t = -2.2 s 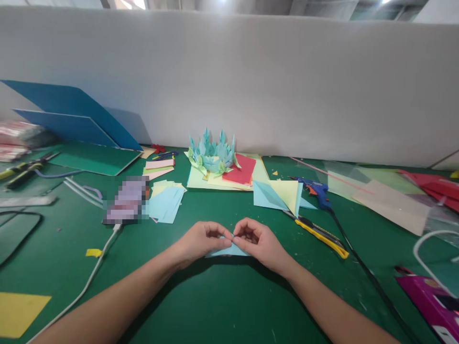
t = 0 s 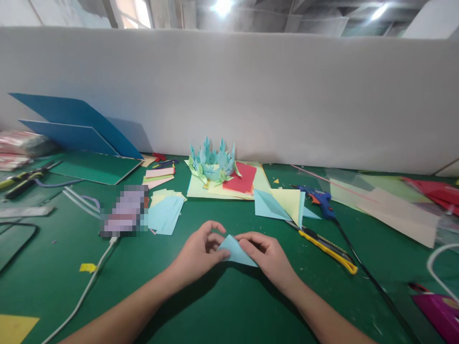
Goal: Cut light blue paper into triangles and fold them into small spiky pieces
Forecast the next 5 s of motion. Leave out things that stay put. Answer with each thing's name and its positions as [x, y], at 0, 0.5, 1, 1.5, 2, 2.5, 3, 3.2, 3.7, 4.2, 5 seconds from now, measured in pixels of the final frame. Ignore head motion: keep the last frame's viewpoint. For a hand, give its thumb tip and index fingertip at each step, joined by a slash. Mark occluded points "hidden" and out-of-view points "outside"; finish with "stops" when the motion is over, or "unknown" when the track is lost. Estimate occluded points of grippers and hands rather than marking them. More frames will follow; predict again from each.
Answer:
folded light blue paper triangle: [237, 252] [239, 263] [237, 260] [237, 258] [237, 251] [232, 257] [230, 244] [231, 246] stops
left hand: [232, 254]/[226, 237] [236, 253]/[233, 261] [234, 253]/[227, 269] [235, 251]/[229, 273] [229, 253]/[220, 265] [237, 254]/[229, 254] [232, 241]/[223, 235] [233, 238]/[228, 240] [234, 239]/[230, 241] [234, 242]/[230, 236] [232, 244]/[229, 241]
right hand: [238, 240]/[233, 242] [235, 249]/[238, 255] [232, 249]/[235, 255] [234, 248]/[238, 255] [240, 237]/[246, 248] [232, 249]/[232, 243] [232, 256]/[233, 241] [235, 249]/[234, 240] [235, 246]/[234, 239] [239, 245]/[234, 240] [238, 243]/[229, 237]

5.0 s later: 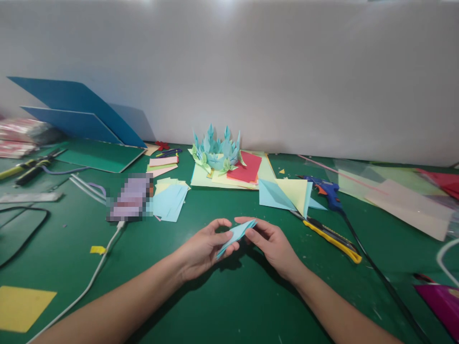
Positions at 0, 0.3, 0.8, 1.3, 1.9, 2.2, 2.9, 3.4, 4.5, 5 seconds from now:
folded light blue paper triangle: [237, 235] [237, 237] [234, 240] [233, 242] [233, 242] [233, 244] [233, 244] [231, 244] stops
left hand: [236, 231]/[233, 228] [242, 232]/[234, 229] [245, 230]/[234, 233] [248, 231]/[246, 234] [252, 237]/[245, 234] [240, 229]/[237, 232] [245, 228]/[239, 236] [249, 236]/[241, 237] [249, 254]/[248, 242] [248, 249]/[248, 241]
right hand: [243, 229]/[233, 224] [245, 231]/[238, 222] [251, 232]/[245, 231] [249, 232]/[245, 234] [245, 231]/[242, 235] [247, 230]/[242, 232] [247, 234]/[242, 237] [243, 237]/[240, 241] [241, 237]/[236, 240] [241, 239]/[232, 236]

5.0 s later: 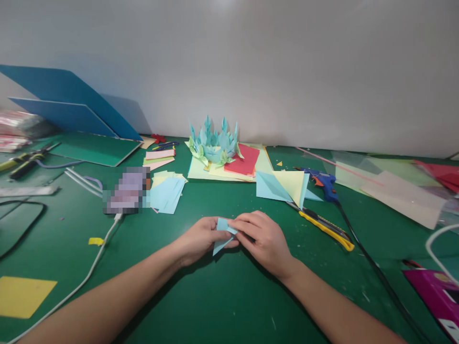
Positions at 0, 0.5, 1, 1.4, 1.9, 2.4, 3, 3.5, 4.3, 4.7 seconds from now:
folded light blue paper triangle: [224, 233] [221, 232] [221, 233] [221, 234] [225, 228] [230, 241] [230, 235] [231, 227] [231, 232] [232, 232]
left hand: [242, 238]/[242, 231] [234, 237]/[239, 226] [234, 238]/[240, 230] [232, 238]/[238, 227] [236, 228]/[234, 220] [246, 237]/[232, 236] [240, 227]/[227, 238] [236, 221]/[233, 229] [241, 228]/[230, 235] [242, 228]/[232, 235]
right hand: [235, 229]/[227, 227] [235, 232]/[225, 231] [237, 236]/[224, 234] [239, 238]/[224, 235] [239, 225]/[232, 219] [235, 229]/[241, 238] [236, 227]/[246, 237] [235, 228]/[243, 236] [238, 232]/[245, 238] [238, 231]/[245, 237]

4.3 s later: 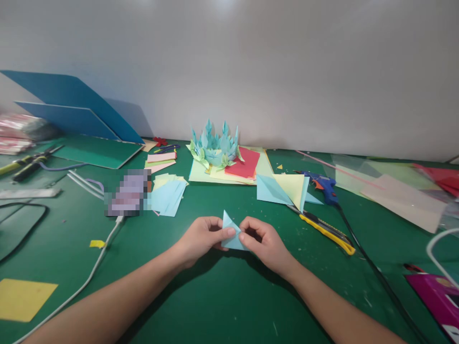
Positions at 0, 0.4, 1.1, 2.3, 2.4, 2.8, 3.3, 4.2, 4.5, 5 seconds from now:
folded light blue paper triangle: [232, 234] [233, 235] [233, 236] [234, 230] [234, 230] [233, 230] [233, 234] [236, 230] [233, 224] [230, 221]
left hand: [242, 230]/[231, 237] [243, 231]/[233, 237] [242, 231]/[232, 237] [238, 228]/[233, 221] [239, 229]/[234, 221] [243, 235]/[235, 229] [244, 240]/[231, 234] [239, 227]/[222, 216] [233, 220]/[215, 215] [230, 219]/[227, 217]
right hand: [239, 235]/[246, 241] [239, 234]/[247, 240] [237, 234]/[246, 242] [237, 231]/[243, 237] [238, 231]/[244, 237] [236, 231]/[244, 240] [236, 232]/[243, 239] [241, 228]/[247, 236] [238, 232]/[243, 221] [238, 229]/[244, 229]

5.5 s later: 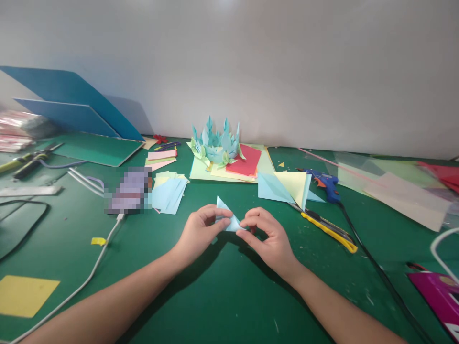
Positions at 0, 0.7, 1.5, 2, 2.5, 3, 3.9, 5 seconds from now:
folded light blue paper triangle: [229, 218] [230, 216] [228, 218] [229, 221] [227, 219] [228, 219] [231, 227] [232, 228]
left hand: [231, 220]/[233, 218] [235, 223]/[240, 223] [230, 228]/[235, 220] [229, 231]/[238, 225] [232, 225]/[235, 221] [237, 227]/[236, 224] stops
right hand: [238, 230]/[239, 231] [237, 230]/[236, 234] [235, 231]/[235, 234] [234, 231]/[235, 236] [233, 232]/[233, 237] [233, 231]/[237, 238] [237, 228]/[245, 235] [233, 239]/[243, 228]

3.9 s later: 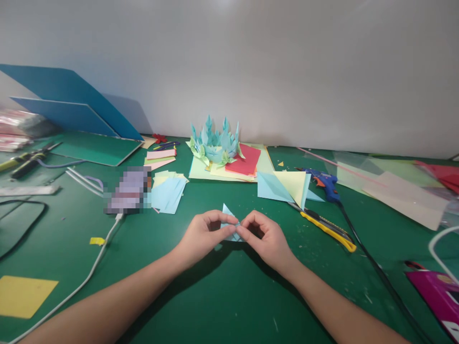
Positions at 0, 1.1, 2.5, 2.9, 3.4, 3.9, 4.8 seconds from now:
left hand: [238, 228]/[236, 225] [235, 229]/[237, 226] [238, 236]/[238, 221] [236, 233]/[231, 215] [226, 204]/[229, 212] [236, 223]/[232, 217] [239, 229]/[233, 219]
right hand: [237, 228]/[245, 234] [233, 239]/[243, 228] [239, 230]/[244, 219] [239, 230]/[241, 220] [246, 227]/[241, 228] [245, 221]/[239, 216] [245, 221]/[239, 215]

